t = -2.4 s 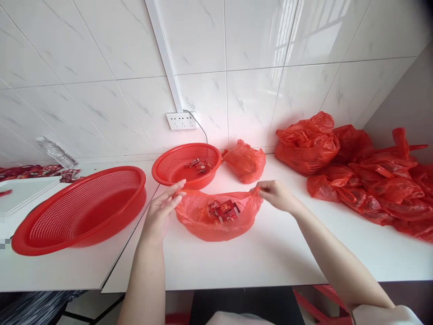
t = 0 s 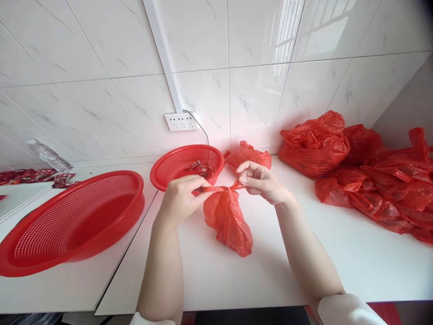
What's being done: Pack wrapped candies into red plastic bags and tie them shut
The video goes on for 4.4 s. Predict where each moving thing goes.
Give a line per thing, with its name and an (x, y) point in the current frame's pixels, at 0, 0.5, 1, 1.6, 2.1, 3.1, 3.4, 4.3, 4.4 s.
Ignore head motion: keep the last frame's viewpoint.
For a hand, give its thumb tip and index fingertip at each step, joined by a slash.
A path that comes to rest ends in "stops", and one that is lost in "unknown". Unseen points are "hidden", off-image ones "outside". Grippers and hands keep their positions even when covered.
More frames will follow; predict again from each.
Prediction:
red plastic bag of candies: (228, 218) (236, 202) (246, 213) (265, 224) (381, 225) (388, 231) stops
red bag stuffed with spare bags: (249, 156) (249, 156) (249, 156) (249, 156) (249, 156) (249, 156) (248, 179) (256, 198) (258, 200)
left hand: (211, 189)/(210, 195) (179, 188)/(181, 177) (205, 199)/(205, 191) (202, 187)/(199, 186) (211, 200)/(209, 196) (222, 207)/(214, 187) (235, 211)/(228, 190) (240, 215)/(247, 199) (240, 214)/(245, 200)
right hand: (241, 179)/(241, 174) (290, 144)/(278, 157) (262, 170)/(264, 170) (281, 223)/(269, 217) (379, 229)/(408, 229) (249, 192)/(246, 195) (252, 194)/(255, 177) (249, 197)/(246, 198) (260, 190)/(254, 200)

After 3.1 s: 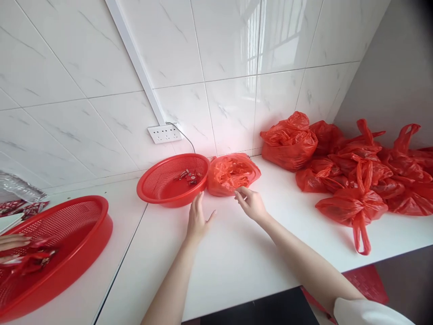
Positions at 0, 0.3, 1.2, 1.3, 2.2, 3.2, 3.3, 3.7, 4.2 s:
red bag stuffed with spare bags: (232, 174) (235, 180) (243, 196) (246, 198) (243, 182) (238, 169) stops
left hand: (214, 210)/(204, 192) (226, 212)/(216, 193) (231, 216)/(236, 199) (231, 215)/(235, 200) (234, 199)/(228, 193) (203, 196)/(205, 194) (203, 196)/(205, 194) unknown
right hand: (236, 192)/(234, 195) (240, 194)/(241, 178) (238, 196)/(235, 198) (245, 188)/(242, 198) (265, 182)/(269, 189) (278, 173)/(291, 163) (280, 173)/(293, 162) (240, 198)/(236, 197) (226, 220)/(221, 210)

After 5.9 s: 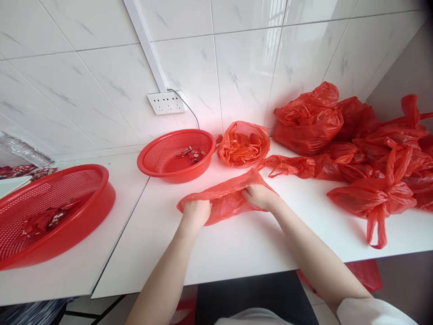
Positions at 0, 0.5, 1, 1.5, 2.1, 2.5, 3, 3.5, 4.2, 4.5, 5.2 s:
small round red colander: (177, 154) (177, 154) (177, 154) (178, 154) (178, 130) (196, 123) (206, 125) (171, 125) (173, 126) (202, 123) (202, 125)
handful of red wrapped candies: (191, 153) (191, 153) (191, 153) (191, 153) (199, 137) (210, 158) (215, 163) (230, 183) (221, 204) stops
left hand: (207, 202)/(208, 202) (217, 209)/(215, 206) (204, 220)/(218, 195) (177, 168)/(192, 178) (185, 175)/(186, 174) (194, 177)/(196, 172) (199, 180)/(203, 177) (187, 177)/(187, 172) (190, 177)/(188, 168) (201, 179)/(202, 171) (202, 179)/(202, 171)
right hand: (247, 191)/(248, 195) (256, 213)/(250, 207) (250, 222)/(232, 188) (236, 197)/(232, 196) (235, 194)/(231, 194) (217, 171)/(215, 151) (216, 160)/(219, 153) (237, 185)/(233, 178) (227, 176)/(222, 178) (218, 171)/(217, 162) (229, 160)/(224, 149)

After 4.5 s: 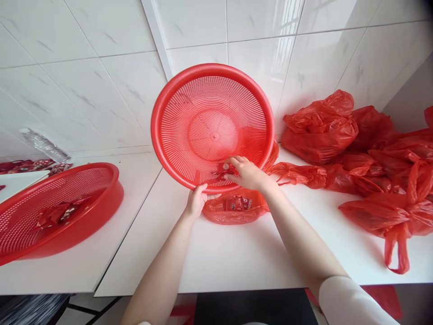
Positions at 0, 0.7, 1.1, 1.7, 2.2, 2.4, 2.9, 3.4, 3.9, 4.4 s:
small round red colander: (212, 128) (212, 130) (204, 130) (209, 126) (228, 131) (218, 128) (221, 126) (211, 130) (198, 134) (196, 134)
red wrapped candy: hidden hidden hidden hidden hidden hidden hidden (246, 248) (246, 248) (241, 223)
left hand: (208, 183)/(210, 175) (209, 183)/(209, 175) (205, 182)/(206, 174) (207, 184)/(210, 178) (215, 188)/(218, 181) (211, 187)/(215, 181) (212, 186)/(215, 178) (208, 184)/(210, 178) (202, 182)/(204, 179) (197, 182)/(203, 181)
right hand: (226, 176)/(225, 167) (237, 166)/(232, 154) (237, 172)/(226, 164) (228, 170)/(226, 166) (226, 181)/(219, 181) (228, 182)/(225, 185) (227, 176)/(227, 176) (227, 185)/(231, 186) (233, 207)/(235, 205) (245, 227)/(240, 230)

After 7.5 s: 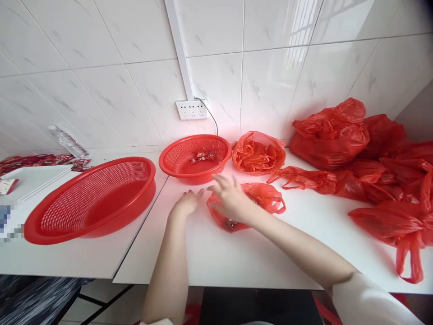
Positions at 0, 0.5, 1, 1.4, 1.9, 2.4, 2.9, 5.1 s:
thin red plastic bag: (247, 205) (249, 201) (270, 189) (273, 183) (264, 181) (246, 192) (227, 201) (242, 213)
right hand: (213, 205)/(208, 190) (287, 173)/(284, 168) (297, 135)/(295, 126) (320, 132)/(320, 123) (282, 157)/(280, 142) (262, 144)/(262, 150) (247, 181)/(247, 159) (245, 199)/(236, 199)

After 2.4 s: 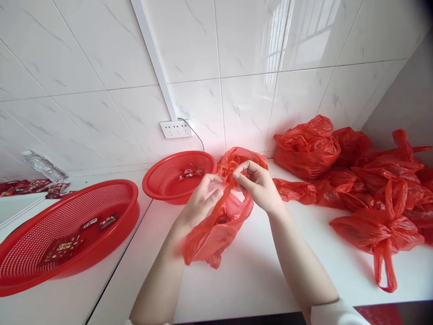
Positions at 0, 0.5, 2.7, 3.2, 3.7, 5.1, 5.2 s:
thin red plastic bag: (219, 225) (210, 226) (226, 237) (231, 234) (219, 212) (227, 229) (227, 228)
left hand: (220, 186)/(223, 183) (179, 242)/(179, 232) unknown
right hand: (235, 173)/(238, 176) (229, 204)/(231, 178) (230, 221)/(220, 222) (231, 213)/(232, 213) (232, 214)/(234, 215) (229, 212)/(227, 219) (229, 211)/(226, 216)

